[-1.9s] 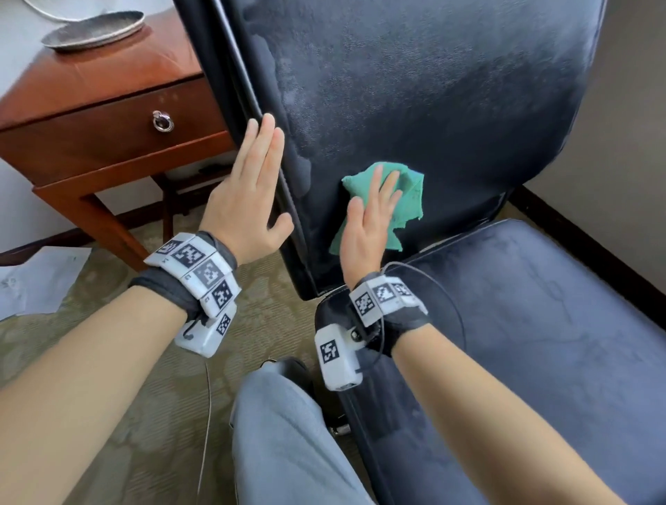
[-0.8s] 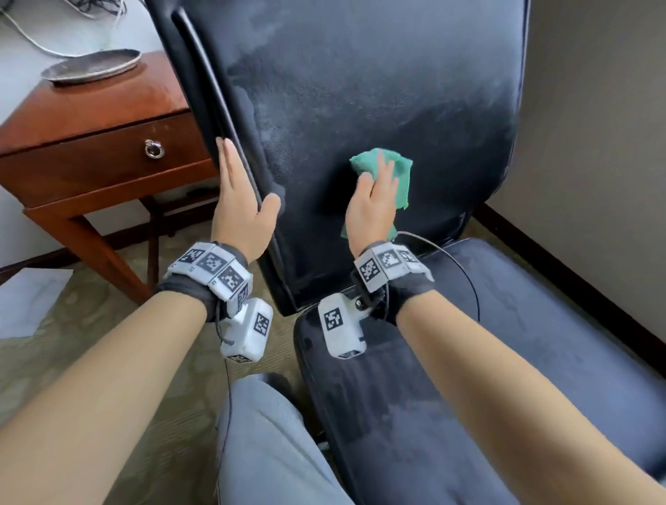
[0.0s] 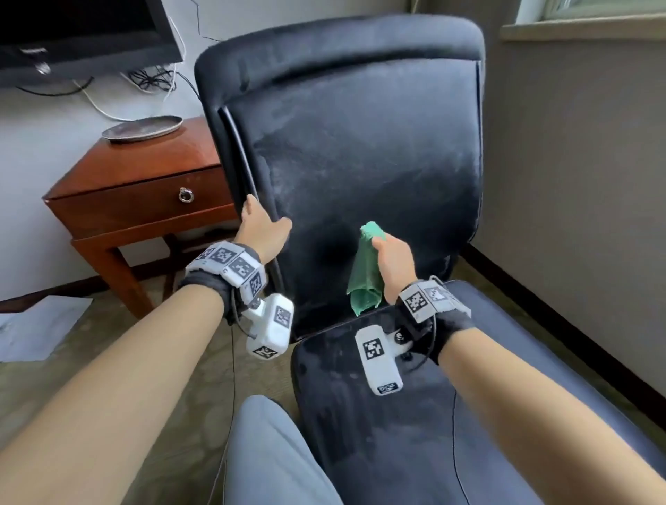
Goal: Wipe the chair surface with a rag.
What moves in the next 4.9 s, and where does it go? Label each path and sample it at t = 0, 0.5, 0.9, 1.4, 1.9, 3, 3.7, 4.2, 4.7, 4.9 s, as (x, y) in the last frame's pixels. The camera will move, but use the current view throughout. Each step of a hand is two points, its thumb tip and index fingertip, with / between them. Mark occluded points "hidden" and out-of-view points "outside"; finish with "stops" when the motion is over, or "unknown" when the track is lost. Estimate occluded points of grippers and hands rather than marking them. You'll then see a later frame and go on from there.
green rag: (365, 271) (462, 206) (540, 177) (548, 190) (561, 193) outside outside outside (620, 221) (568, 229)
black swivel office chair: (364, 239) (373, 222) (407, 214) (419, 206) (439, 190) (584, 229) (650, 330) (591, 352) (515, 351) (490, 348)
left hand: (283, 221)/(250, 199) (312, 205)/(254, 187) (339, 178)/(282, 173) (354, 166)/(300, 156) (389, 140)/(361, 127) outside outside outside (455, 231)/outside (301, 234)/(342, 36)
right hand: (371, 240)/(363, 242) (474, 177)/(465, 170) (551, 158)/(555, 147) (554, 152)/(543, 155) (571, 160)/(569, 162) outside outside outside outside (625, 163)/(660, 168)

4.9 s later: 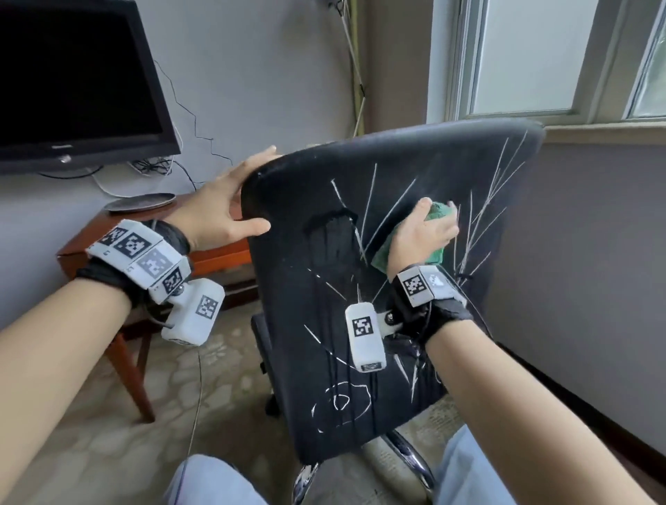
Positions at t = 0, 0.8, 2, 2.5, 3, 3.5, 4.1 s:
green rag: (416, 235) (369, 237) (484, 156) (440, 180) (409, 199) (425, 200) (488, 146)
black swivel office chair: (375, 292) (356, 267) (350, 255) (358, 257) (357, 255) (353, 250) (349, 252)
left hand: (272, 225)/(287, 153) (309, 195)/(313, 126) (327, 181)/(324, 135) (331, 179)/(328, 135) (331, 179)/(327, 135) (329, 178)/(326, 135) (341, 176)/(333, 134)
right hand: (426, 200)/(450, 203) (330, 243)/(358, 212) (449, 156)/(486, 124) (398, 194)/(421, 154) (374, 228)/(374, 188) (391, 210)/(414, 175) (483, 137)/(516, 125)

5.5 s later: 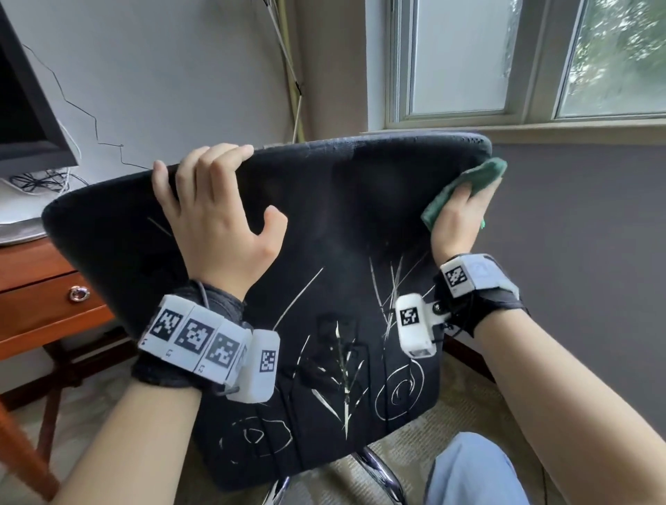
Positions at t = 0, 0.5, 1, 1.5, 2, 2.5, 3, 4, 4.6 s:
green rag: (462, 194) (436, 223) (419, 273) (406, 223) (402, 243) (453, 187) (348, 314) (424, 293) (369, 340)
black swivel office chair: (302, 297) (302, 298) (301, 292) (302, 287) (303, 290) (308, 284) (311, 283) (313, 274) (310, 277)
right hand: (464, 184)/(495, 175) (423, 209)/(461, 194) (409, 265)/(441, 261) (374, 227)/(411, 194) (371, 242)/(410, 211) (430, 190)/(465, 159) (327, 311)/(364, 282) (423, 277)/(443, 275) (362, 330)/(400, 323)

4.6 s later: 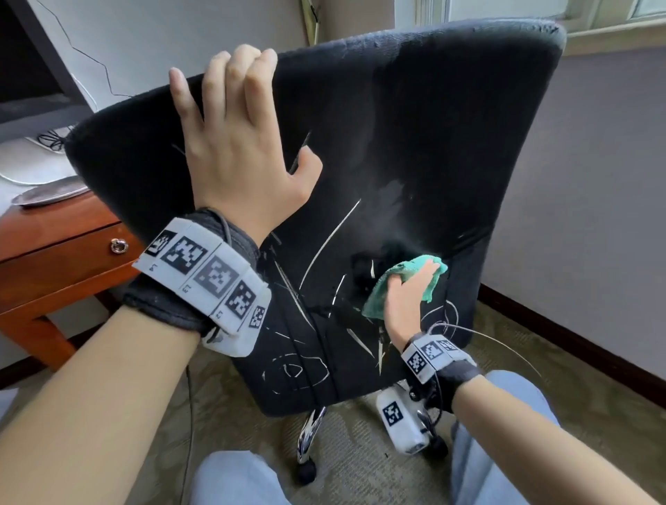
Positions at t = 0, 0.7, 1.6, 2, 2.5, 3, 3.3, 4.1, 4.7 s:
green rag: (404, 281) (399, 260) (444, 211) (464, 243) (469, 218) (478, 239) (470, 218) (396, 226) (400, 135)
black swivel office chair: (343, 213) (343, 212) (343, 216) (340, 219) (340, 216) (344, 213) (348, 218) (343, 229) (337, 222)
left hand: (299, 141)/(259, 64) (306, 140)/(264, 58) (298, 141)/(257, 68) (302, 143)/(260, 68) (294, 142)/(262, 65) (308, 141)/(270, 62) (314, 139)/(276, 64) (307, 142)/(274, 66) (307, 138)/(273, 65)
right hand: (397, 271)/(437, 263) (380, 255)/(417, 229) (413, 211)/(453, 182) (455, 230)/(486, 227) (466, 204)/(499, 189) (473, 227)/(501, 217) (468, 204)/(500, 184) (362, 260)/(343, 219) (348, 179)/(352, 113)

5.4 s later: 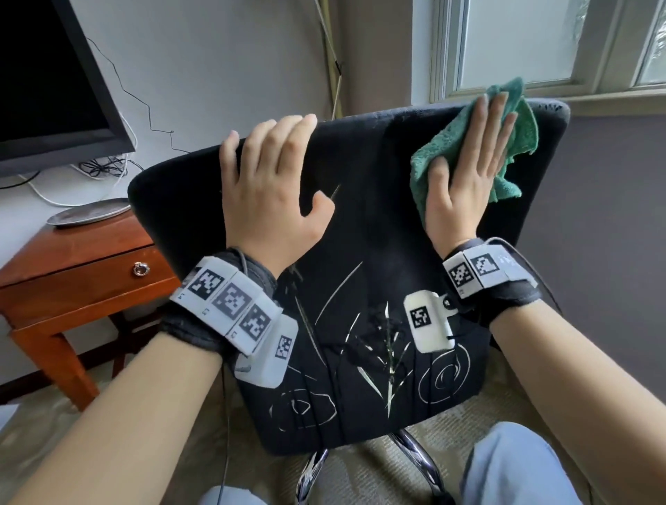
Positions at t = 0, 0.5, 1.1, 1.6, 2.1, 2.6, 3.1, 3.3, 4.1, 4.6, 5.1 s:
green rag: (477, 151) (425, 291) (421, 147) (392, 232) (372, 185) (399, 140) (409, 250) (412, 181) (485, 126) (393, 192) (392, 198)
black swivel office chair: (359, 271) (358, 270) (360, 272) (366, 280) (368, 272) (380, 276) (386, 282) (387, 279) (381, 266) (388, 276) (391, 274)
left hand: (317, 188)/(303, 119) (313, 201)/(278, 132) (320, 200)/(286, 134) (279, 205)/(259, 131) (258, 194)/(232, 147) (297, 188)/(281, 141) (311, 200)/(292, 133) (311, 202)/(296, 133) (305, 199)/(290, 131) (316, 206)/(296, 136) (287, 215)/(270, 142)
right hand: (440, 157)/(483, 107) (390, 305)/(410, 270) (365, 176)/(392, 103) (360, 261)/(345, 221) (325, 215)/(329, 162) (348, 166)/(365, 92) (377, 262)/(392, 218) (371, 195)/(404, 133) (481, 107)/(478, 73) (354, 208)/(375, 143) (362, 211)/(379, 150)

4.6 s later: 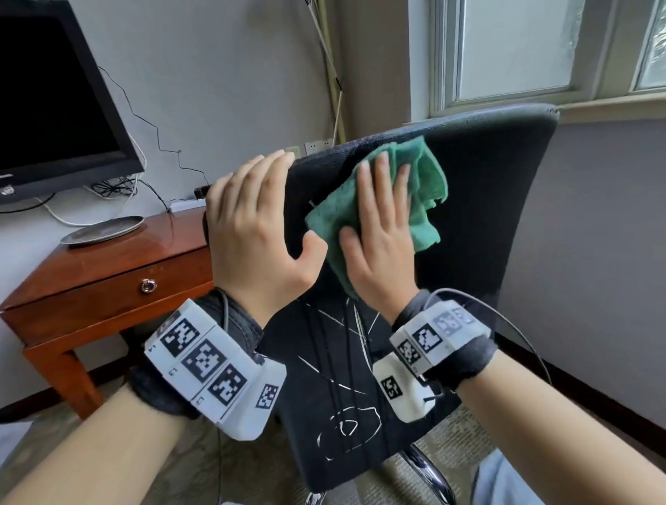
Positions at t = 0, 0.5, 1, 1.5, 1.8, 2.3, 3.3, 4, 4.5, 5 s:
green rag: (383, 208) (384, 214) (354, 258) (357, 284) (351, 173) (363, 243) (374, 310) (401, 282) (410, 259) (353, 284)
black swivel office chair: (380, 292) (384, 289) (386, 285) (384, 291) (379, 296) (382, 295) (383, 276) (376, 265) (376, 267) (381, 266)
left hand: (306, 225)/(286, 159) (278, 234)/(260, 166) (271, 239)/(256, 163) (272, 241)/(254, 165) (272, 242)/(255, 166) (277, 242)/(258, 165) (292, 239)/(260, 169) unknown
right hand: (345, 225)/(363, 162) (354, 227)/(368, 169) (318, 275)/(321, 223) (331, 306)/(318, 265) (307, 179)/(308, 115) (338, 265)/(328, 214) (342, 309)/(384, 277) (370, 286)/(406, 253) (380, 274)/(388, 229) (321, 313)/(309, 271)

